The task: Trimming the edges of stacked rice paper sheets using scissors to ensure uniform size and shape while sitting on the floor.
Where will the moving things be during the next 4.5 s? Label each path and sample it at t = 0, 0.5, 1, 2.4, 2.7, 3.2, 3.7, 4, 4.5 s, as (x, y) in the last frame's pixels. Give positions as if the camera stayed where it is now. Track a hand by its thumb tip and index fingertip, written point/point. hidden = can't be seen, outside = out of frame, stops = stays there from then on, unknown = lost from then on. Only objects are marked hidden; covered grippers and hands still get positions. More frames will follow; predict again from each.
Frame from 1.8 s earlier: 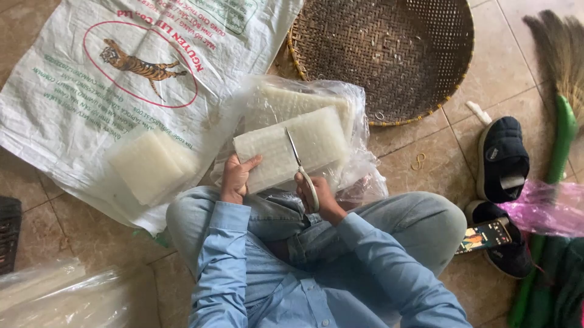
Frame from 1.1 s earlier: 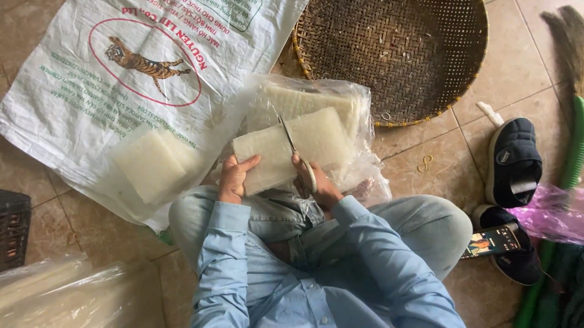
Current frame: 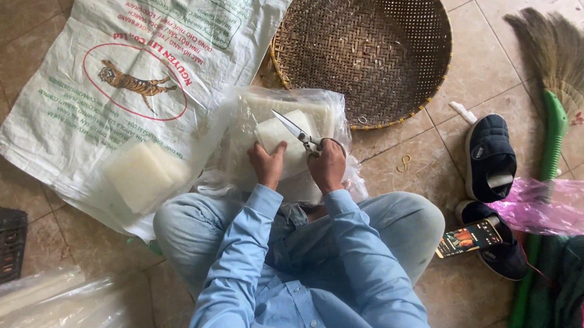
metal scissors: (305, 138) (308, 136) (312, 138) (291, 152) stops
thin stack of trimmed rice paper: (286, 143) (289, 140) (290, 138) (131, 173) hidden hidden hidden hidden hidden
thick stack of small rice paper squares: (144, 176) (144, 176) (144, 176) (136, 179) (132, 172) (118, 170) (66, 221) (149, 256) (165, 272)
left hand: (286, 141)/(267, 144) (287, 144)/(269, 143) (295, 147)/(280, 143) (125, 177)/(127, 185) (124, 173)/(132, 184) (112, 174)/(115, 180) (65, 243)/(12, 222) (160, 284)/(116, 269) (166, 291)/(134, 279)
right hand: (312, 155)/(319, 149) (315, 154)/(320, 150) (317, 154)/(321, 150) (139, 162)/(174, 151) (123, 173)/(163, 163) (112, 175)/(149, 161) (75, 242)/(103, 198) (178, 242)/(170, 233) (203, 281)/(176, 237)

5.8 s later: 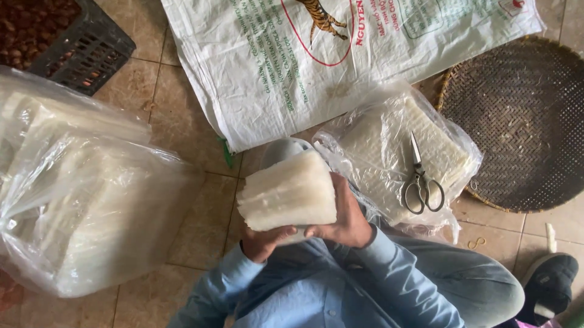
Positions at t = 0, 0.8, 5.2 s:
thick stack of small rice paper squares: (287, 194) (294, 233) hidden
yellow rubber band: (476, 242) (476, 242) (465, 229)
left hand: (300, 232)/(284, 210) (255, 263)/(230, 217) unknown
right hand: (304, 237)/(323, 171) (305, 242)/(308, 198) (465, 233)/(468, 236)

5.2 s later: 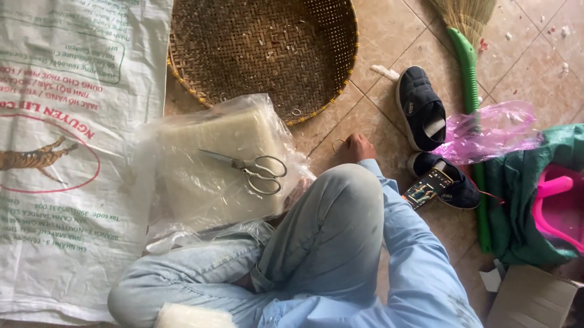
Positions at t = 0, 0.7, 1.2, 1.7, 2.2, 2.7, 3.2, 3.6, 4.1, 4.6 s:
yellow rubber band: (340, 145) hidden hidden hidden hidden hidden (192, 299) (192, 318) outside outside
right hand: (345, 145)/(349, 144) (385, 115)/(386, 109) (233, 230)/(230, 227) (209, 287)/(199, 298) (221, 281)/(186, 303) (218, 277)/(179, 303) (227, 268)/(178, 278) outside outside outside/(223, 321)

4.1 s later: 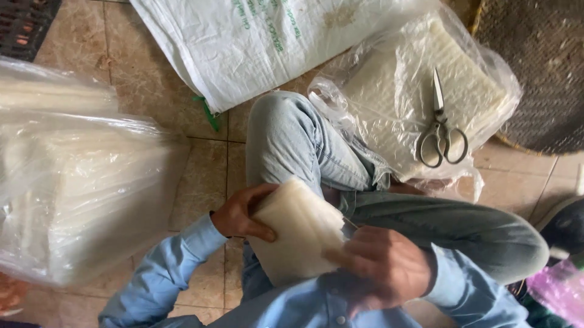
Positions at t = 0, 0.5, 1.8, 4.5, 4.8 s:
thick stack of small rice paper squares: (297, 232) (294, 232) (296, 228) (296, 221) (297, 217)
yellow rubber band: (350, 223) (334, 215) hidden hidden hidden
left hand: (270, 242)/(281, 191) (269, 250)/(278, 197) (273, 240)/(280, 189) (253, 222)/(239, 203) (260, 227)/(254, 206)
right hand: (346, 313)/(324, 250) (353, 265)/(352, 222) outside/(316, 248) (317, 237)/(324, 186) (312, 234)/(326, 180)

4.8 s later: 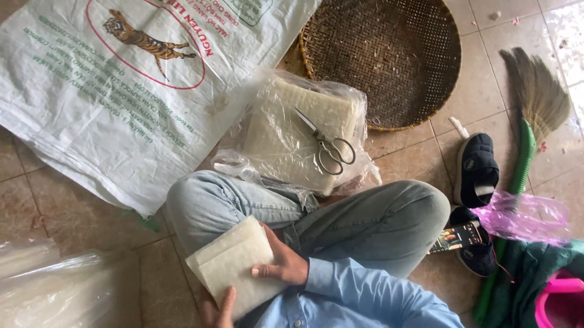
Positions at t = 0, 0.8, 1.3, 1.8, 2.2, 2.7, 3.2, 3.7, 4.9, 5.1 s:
metal scissors: (323, 139) (323, 139) (323, 139) (323, 139) (323, 146) (345, 130) (386, 115) (380, 115) stops
thick stack of small rice paper squares: (237, 267) (215, 225) (30, 128) outside (23, 86) stops
clear plastic bag of rice paper: (299, 134) (299, 134) (299, 134) (299, 134) (299, 134) (299, 134) (304, 128) (313, 127) (294, 125) (293, 120)
left hand: (233, 296)/(221, 279) (200, 250)/(175, 234) (0, 144)/(14, 154) outside (34, 136)/(41, 140) (286, 172)/(285, 162) (264, 154)/(261, 146) (268, 114)/(269, 113) (259, 138)/(242, 142) (258, 132)/(241, 131)
right hand: (256, 275)/(252, 223) (209, 241)/(220, 185) (244, 185)/(241, 170) (297, 224)/(295, 207) (327, 170)/(330, 159) (350, 149)/(361, 133) (379, 125)/(389, 120) (280, 177)/(282, 174) (334, 144)/(339, 151) (326, 141)/(338, 140)

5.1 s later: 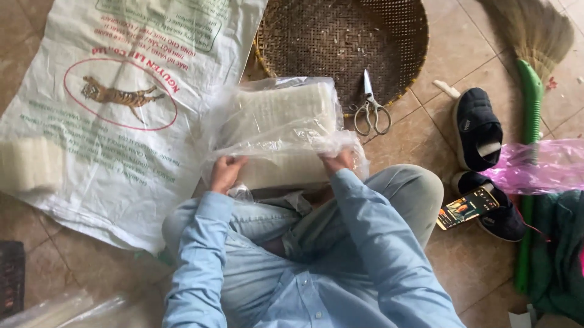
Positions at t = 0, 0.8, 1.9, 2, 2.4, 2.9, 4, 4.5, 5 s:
clear plastic bag of rice paper: (281, 135) (283, 132) (279, 133) (277, 148) stops
stack of large rice paper sheets: (283, 146) (282, 141) (284, 179) (283, 207) (240, 272) (211, 288) hidden hidden (225, 282)
left hand: (246, 157)/(232, 159) (248, 158)/(239, 156) (233, 189)/(231, 187) (232, 217)/(230, 209) outside/(184, 319) (174, 321)/(173, 313) unknown
right hand: (318, 150)/(333, 144) (321, 152)/(337, 150) (330, 191)/(337, 183) (333, 225)/(338, 215) (318, 305)/(312, 265) (284, 277)/(279, 248) (216, 296)/(214, 290) (219, 290)/(220, 287) (221, 293)/(218, 287)

